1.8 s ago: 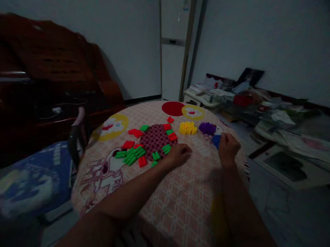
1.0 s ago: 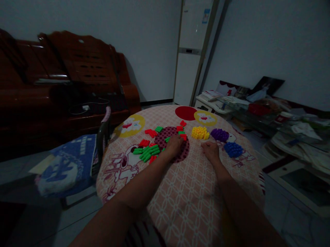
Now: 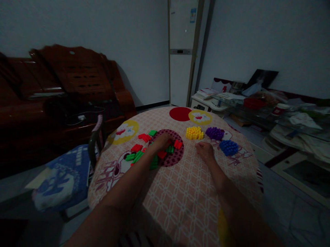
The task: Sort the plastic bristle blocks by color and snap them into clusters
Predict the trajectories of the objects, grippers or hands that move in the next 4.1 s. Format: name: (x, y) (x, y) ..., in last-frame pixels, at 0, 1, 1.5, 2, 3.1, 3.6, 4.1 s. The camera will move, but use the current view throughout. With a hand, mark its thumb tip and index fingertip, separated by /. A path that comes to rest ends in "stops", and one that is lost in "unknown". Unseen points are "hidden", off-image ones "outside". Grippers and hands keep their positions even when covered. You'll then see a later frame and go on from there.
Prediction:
red bristle block: (162, 154) (207, 145) (204, 145) (203, 146) (203, 146) (203, 146) hidden
red bristle block: (178, 145) (178, 145) (179, 145) (187, 146) (188, 151) (201, 142) hidden
left hand: (168, 142)/(172, 142) (175, 139)/(177, 136) (176, 148)/(182, 142) (184, 148)/(187, 142) (186, 151)/(191, 144) (185, 147)/(189, 141) (182, 147)/(186, 142)
right hand: (196, 145)/(197, 150) (208, 145)/(207, 144) (204, 148)/(203, 146) (203, 142)/(203, 140) (189, 153)/(187, 152) (204, 143)/(204, 145) (200, 145)/(201, 147)

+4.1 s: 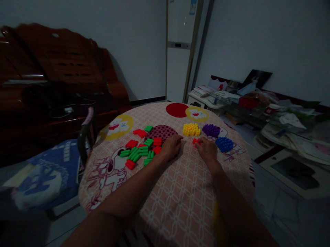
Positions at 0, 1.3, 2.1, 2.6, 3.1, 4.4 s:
red bristle block: (142, 134) (142, 134) (142, 134) (142, 134) (143, 132) (191, 143)
left hand: (179, 143)/(183, 139) (182, 140)/(183, 137) (157, 149)/(159, 147) (133, 129)/(134, 125) (144, 134)/(144, 130) (191, 149)/(192, 140)
right hand: (197, 142)/(198, 144) (184, 147)/(183, 147) (193, 143)/(195, 144) (194, 141)/(195, 143) (203, 138)/(201, 140) (203, 138)/(201, 144)

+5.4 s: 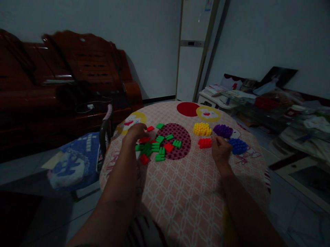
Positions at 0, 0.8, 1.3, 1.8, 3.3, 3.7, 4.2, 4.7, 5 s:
red bristle block cluster: (205, 143) (205, 143) (207, 143) (205, 144) (205, 144) (213, 143) (213, 143) (208, 146) (205, 141)
red bristle block: (144, 139) (199, 142) hidden hidden hidden hidden hidden hidden hidden
red bristle block: (144, 159) (144, 159) (144, 159) (144, 159) (189, 141) hidden hidden hidden hidden
left hand: (152, 133)/(151, 129) (198, 144)/(199, 142) (205, 148)/(205, 145) (184, 146)/(183, 144) (186, 138)/(185, 137) (214, 143)/(213, 141) (214, 140)/(213, 139) (209, 139)/(214, 136) (217, 150)/(223, 146)
right hand: (213, 137)/(212, 143) (221, 136)/(217, 141) (218, 136)/(214, 140) unknown

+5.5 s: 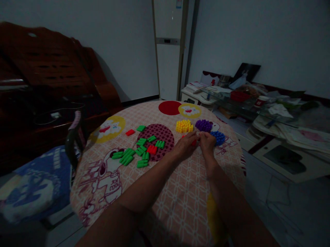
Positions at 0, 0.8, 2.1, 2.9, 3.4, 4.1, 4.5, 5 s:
red bristle block: (130, 132) (130, 132) (130, 132) (134, 132) (180, 138) hidden hidden hidden
red bristle block: (152, 149) (152, 149) (180, 140) hidden hidden hidden hidden hidden
left hand: (198, 145)/(200, 137) (151, 149)/(150, 147) (181, 149)/(182, 137) (136, 134)/(136, 133) (177, 140)/(181, 137) (186, 144)/(188, 143) (182, 143)/(184, 141) (148, 131)/(147, 125)
right hand: (202, 132)/(199, 138) (201, 133)/(198, 137) (197, 134)/(194, 140) (199, 133)/(196, 137) (199, 133)/(195, 137) (199, 133)/(195, 137) (205, 135)/(201, 139) (199, 155)/(196, 160)

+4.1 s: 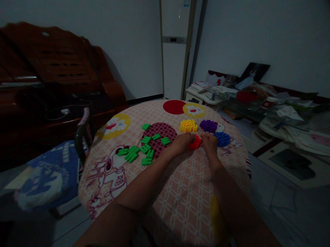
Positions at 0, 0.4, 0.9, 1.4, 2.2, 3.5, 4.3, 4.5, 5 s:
green bristle block: (146, 126) (146, 126) (147, 127) (152, 130) (203, 158) hidden hidden hidden hidden
green bristle block: (165, 141) (165, 141) (165, 141) (165, 141) (165, 141) (203, 157) hidden hidden hidden
green bristle block: (146, 139) (146, 139) (146, 139) (146, 139) (146, 139) (146, 139) (171, 147) (178, 149) (199, 155)
left hand: (190, 144)/(192, 142) (186, 142)/(188, 140) (152, 129)/(151, 123) (155, 134)/(156, 128) (191, 153)/(193, 150) (208, 165)/(205, 156) (154, 142)/(148, 140) (155, 140)/(150, 139) (199, 160)/(201, 149)
right hand: (204, 133)/(199, 137) (209, 135)/(205, 139) (203, 155)/(200, 160) (200, 156)/(197, 161) (204, 158)/(204, 158) (213, 156)/(210, 162) stops

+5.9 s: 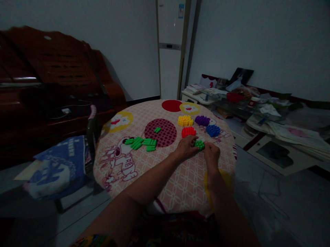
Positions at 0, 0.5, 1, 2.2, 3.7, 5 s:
green bristle block: (150, 142) (151, 142) (167, 137) (193, 145) hidden hidden
bunch of green bristle blocks: (137, 143) (137, 143) (137, 143) (137, 143) (178, 144) (193, 150)
left hand: (198, 148)/(198, 137) (149, 141)/(147, 139) (166, 133)/(166, 133) (195, 152)/(194, 145) (181, 137)/(180, 135) (194, 149)/(192, 147)

